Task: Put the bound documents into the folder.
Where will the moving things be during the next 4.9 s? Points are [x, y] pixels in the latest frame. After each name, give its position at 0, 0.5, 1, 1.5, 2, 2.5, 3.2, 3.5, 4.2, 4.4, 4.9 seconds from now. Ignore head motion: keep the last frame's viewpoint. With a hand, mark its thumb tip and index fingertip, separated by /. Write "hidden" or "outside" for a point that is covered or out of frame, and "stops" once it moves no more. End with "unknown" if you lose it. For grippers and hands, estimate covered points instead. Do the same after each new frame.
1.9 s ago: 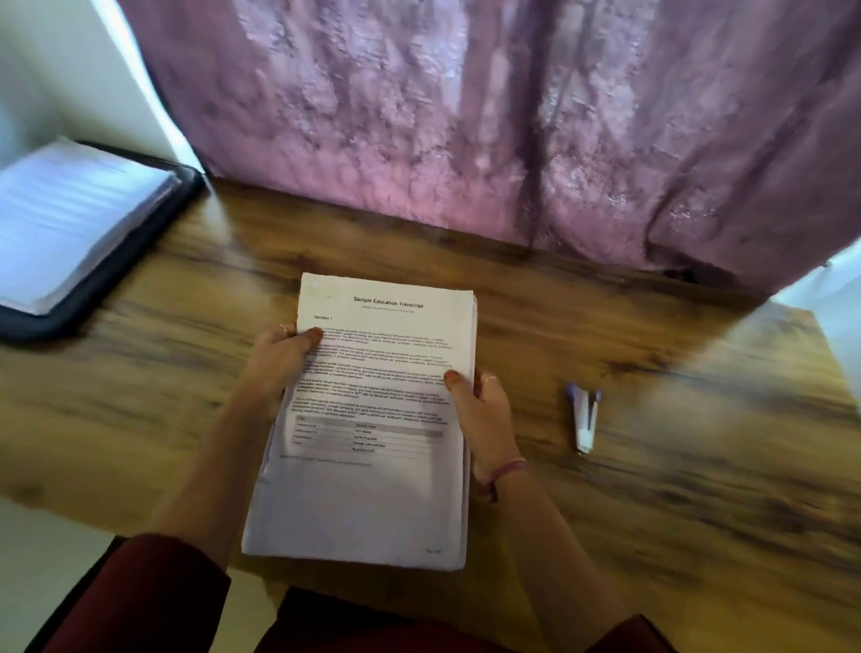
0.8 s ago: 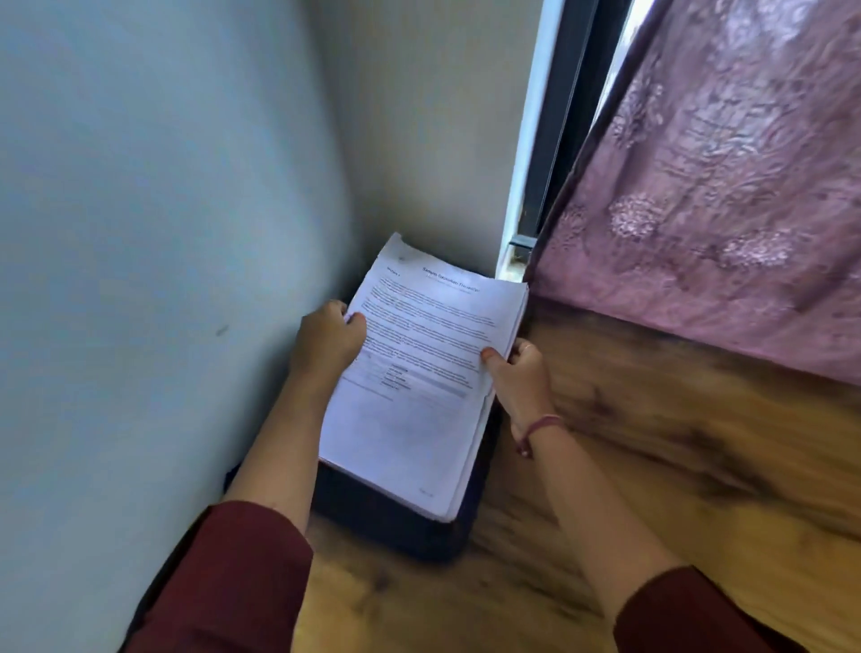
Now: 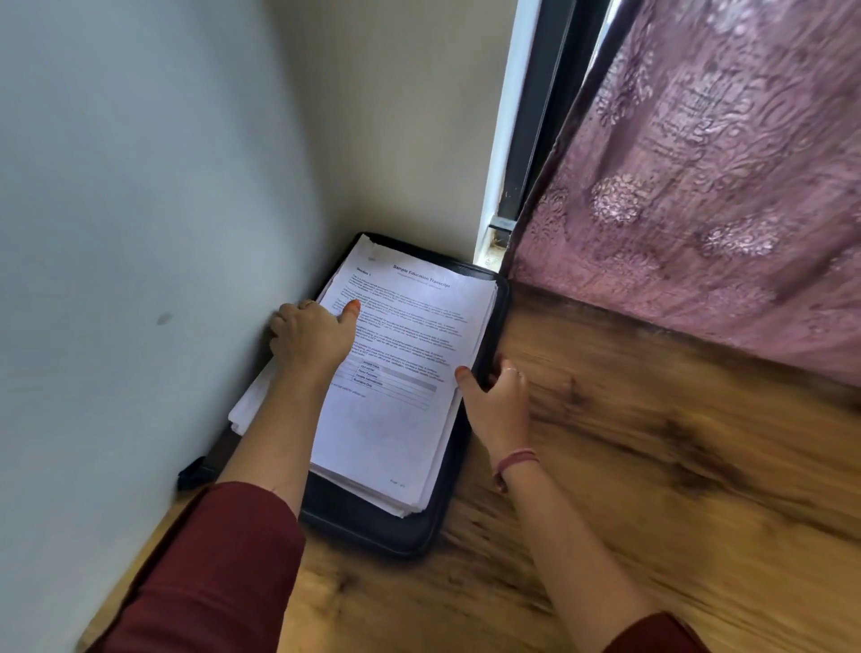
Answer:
education transcript document: [397, 370] [413, 384] [533, 461] [831, 611] outside outside [669, 595] [605, 551] [575, 518] stops
black zippered folder: [377, 505] [410, 443] [552, 523] outside outside outside outside outside outside outside outside
left hand: [350, 302]/[296, 310] [358, 305]/[318, 329] [482, 386]/[435, 412] [800, 524]/[713, 546] outside/[813, 608] outside [657, 553]/[639, 535] [590, 514]/[561, 504] [814, 461]/[798, 441] outside/[808, 437] [849, 480]/[790, 423]
right hand: [459, 363]/[500, 353] [493, 391]/[517, 364] [648, 470]/[673, 444] outside outside outside [857, 645]/outside [773, 587]/[781, 529] [833, 436]/[794, 423] [820, 431]/[795, 426] [813, 432]/[791, 418]

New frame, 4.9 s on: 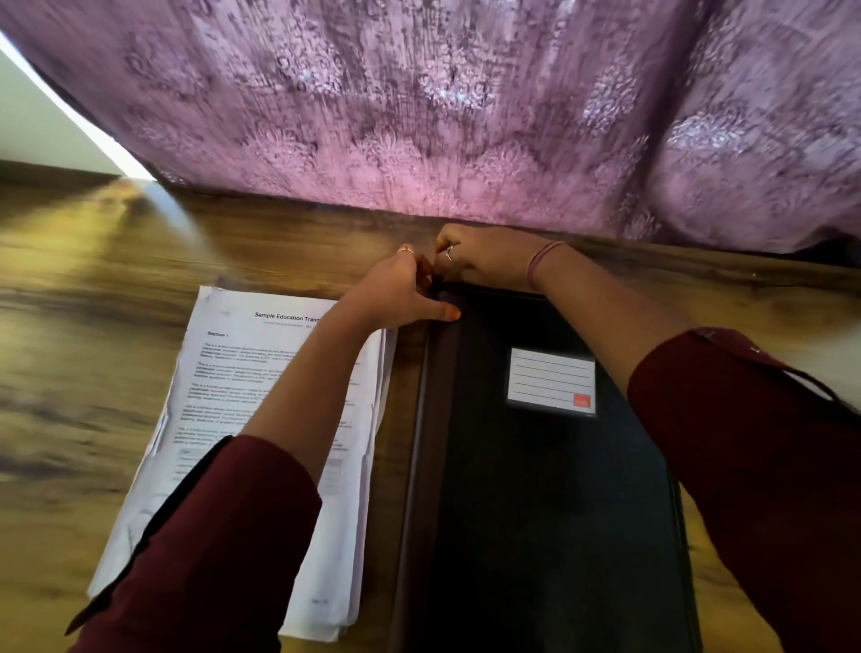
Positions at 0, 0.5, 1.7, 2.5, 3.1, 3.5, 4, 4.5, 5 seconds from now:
black zippered folder: [545, 471] [549, 474] [544, 471] [548, 472] [543, 510] [544, 503] [550, 511] [569, 524] [571, 544]
left hand: [458, 313]/[428, 272] [464, 319]/[449, 280] [594, 296]/[547, 287] [630, 305]/[571, 298] [637, 379]/[598, 311] outside/[512, 562] outside/[500, 559] outside/[517, 549] outside/[525, 548]
right hand: [445, 275]/[440, 268] [499, 272]/[488, 271] [698, 333]/[676, 332] [693, 349]/[674, 344] [699, 489]/[681, 481] [712, 487]/[687, 468] [735, 642]/[712, 607] outside outside

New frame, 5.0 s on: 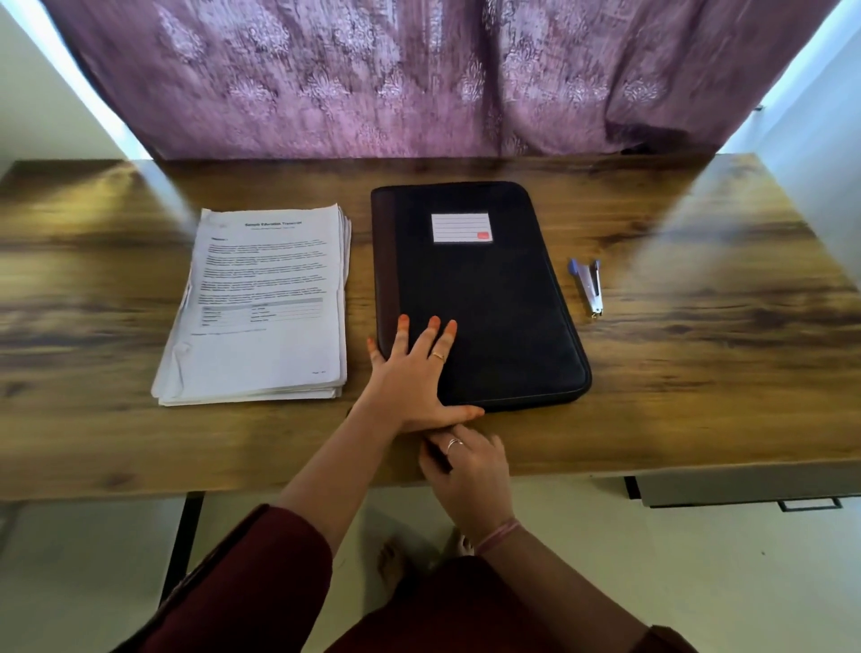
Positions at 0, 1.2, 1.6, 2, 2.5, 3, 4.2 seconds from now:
education transcript document: [262, 303] [262, 303] [267, 305] [217, 299] [144, 291] [154, 199] [297, 315]
black zippered folder: [474, 296] [453, 273] [401, 287] [368, 300] [378, 311] stops
left hand: [481, 410]/[451, 319] [422, 381]/[405, 307] [209, 305]/[161, 323] unknown
right hand: [424, 450]/[425, 444] [356, 380]/[396, 311] [310, 351]/[345, 276] [267, 395]/[269, 317] [265, 435]/[258, 366] [251, 272]/[290, 264] [341, 257]/[357, 241]

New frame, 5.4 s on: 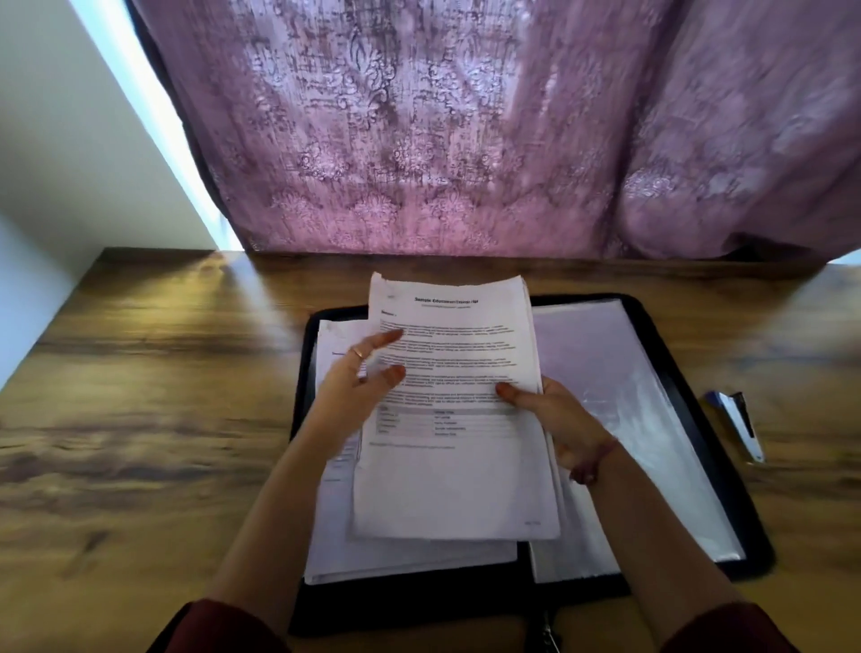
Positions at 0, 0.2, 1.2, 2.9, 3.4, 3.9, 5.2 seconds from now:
education transcript document: [451, 408] [504, 419] [632, 374] [627, 322] [605, 228] [604, 253] [546, 337]
clear plastic sleeve: [626, 431] [626, 431] [626, 431] [591, 464] [595, 460] [605, 450] [593, 459]
left hand: [402, 366]/[402, 335] [472, 387]/[459, 350] [611, 300]/[560, 258] [526, 327]/[524, 319] [527, 338]/[523, 326] [522, 319]/[528, 299] [490, 304]/[490, 292]
right hand: [495, 385]/[488, 373] [549, 357]/[517, 365] [624, 341]/[590, 347] [660, 291]/[611, 301] [601, 228]/[602, 224] [595, 250]/[592, 243] [575, 242]/[569, 241]

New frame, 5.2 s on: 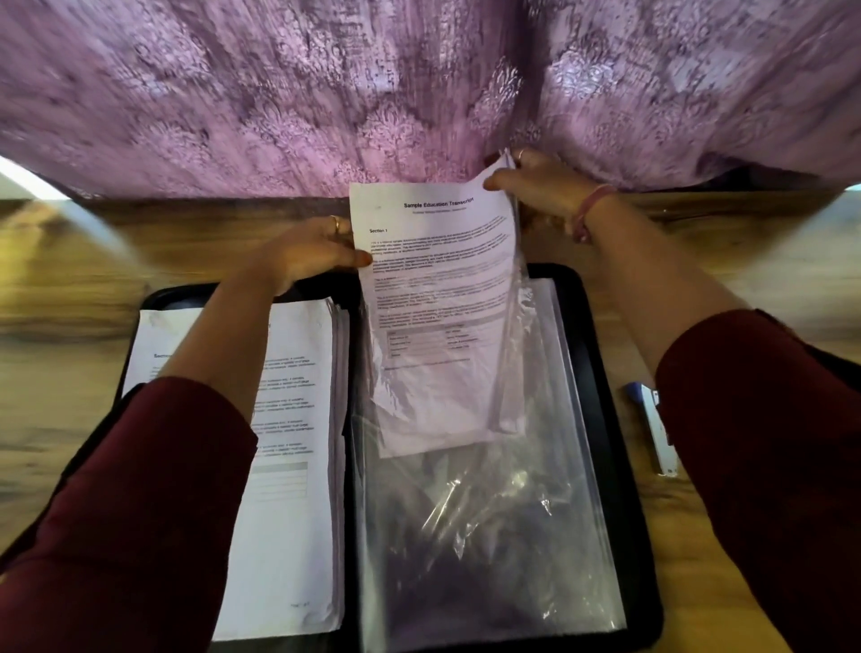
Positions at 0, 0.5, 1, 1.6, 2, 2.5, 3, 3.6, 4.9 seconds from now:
education transcript document: [437, 310] [452, 330] [469, 401] [473, 413] [482, 453] [478, 474] [477, 469] [486, 486] [486, 486]
health report document: [269, 451] [269, 451] [269, 451] [269, 451] [269, 451] [269, 451] [269, 451] [269, 451] [244, 448]
clear plastic sleeve: [482, 458] [480, 455] [483, 449] [482, 454] [481, 456] [478, 458] [478, 456] [486, 480] [486, 480]
left hand: [368, 267]/[375, 248] [491, 295]/[495, 287] [509, 287]/[503, 276] [421, 304]/[412, 295] [425, 299]/[418, 291] [449, 295]/[421, 294] [416, 316]/[363, 267] [504, 462]/[450, 389] [113, 391]/[111, 390]
right hand: [479, 176]/[479, 173] [514, 205]/[500, 205] [513, 270]/[494, 260] [530, 289]/[500, 257] [538, 303]/[511, 292] [520, 321]/[527, 314] [524, 314]/[523, 267] [516, 377]/[530, 328] [287, 406]/[336, 356]

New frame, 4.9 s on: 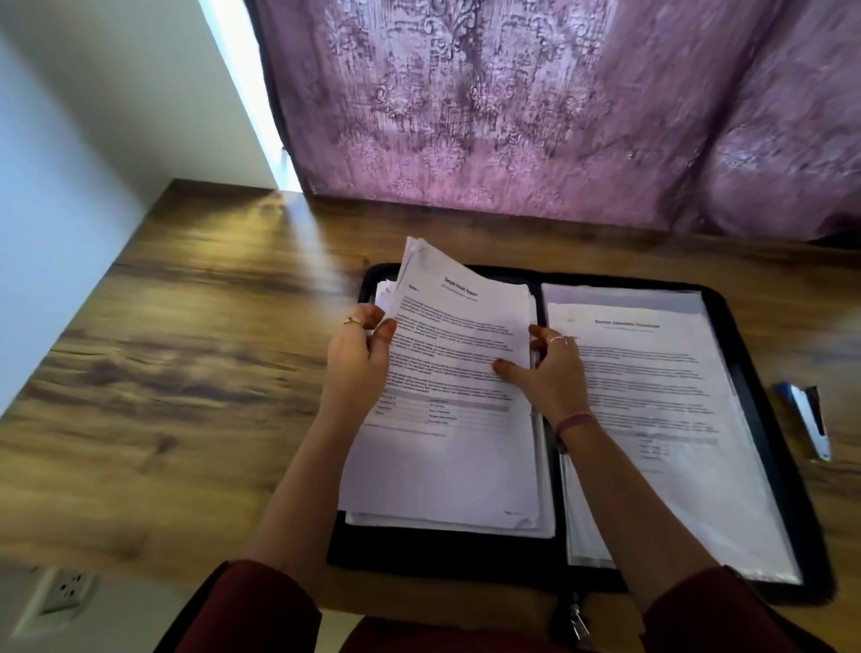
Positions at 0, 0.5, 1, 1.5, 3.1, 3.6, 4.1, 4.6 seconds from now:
education transcript document: [659, 431] [659, 431] [659, 431] [659, 431] [457, 415] [468, 402] stops
health report document: [451, 390] [523, 375] [630, 410] [780, 412] [698, 379] [679, 383] [696, 357] [671, 256]
clear plastic sleeve: [659, 424] [659, 424] [659, 424] [659, 424] [452, 410] [464, 397] stops
left hand: [388, 319]/[388, 318] [457, 303]/[419, 261] [702, 348]/[660, 329] [747, 399]/[664, 365] [390, 380]/[367, 394] [447, 323]/[435, 299] [612, 335]/[582, 305] [576, 329]/[576, 290]
right hand: [493, 359]/[529, 328] [640, 339]/[577, 340] [719, 365]/[682, 345] [832, 365]/[790, 381] [745, 337]/[692, 344] [718, 344]/[676, 357] [731, 306]/[694, 316] [713, 226]/[694, 231]

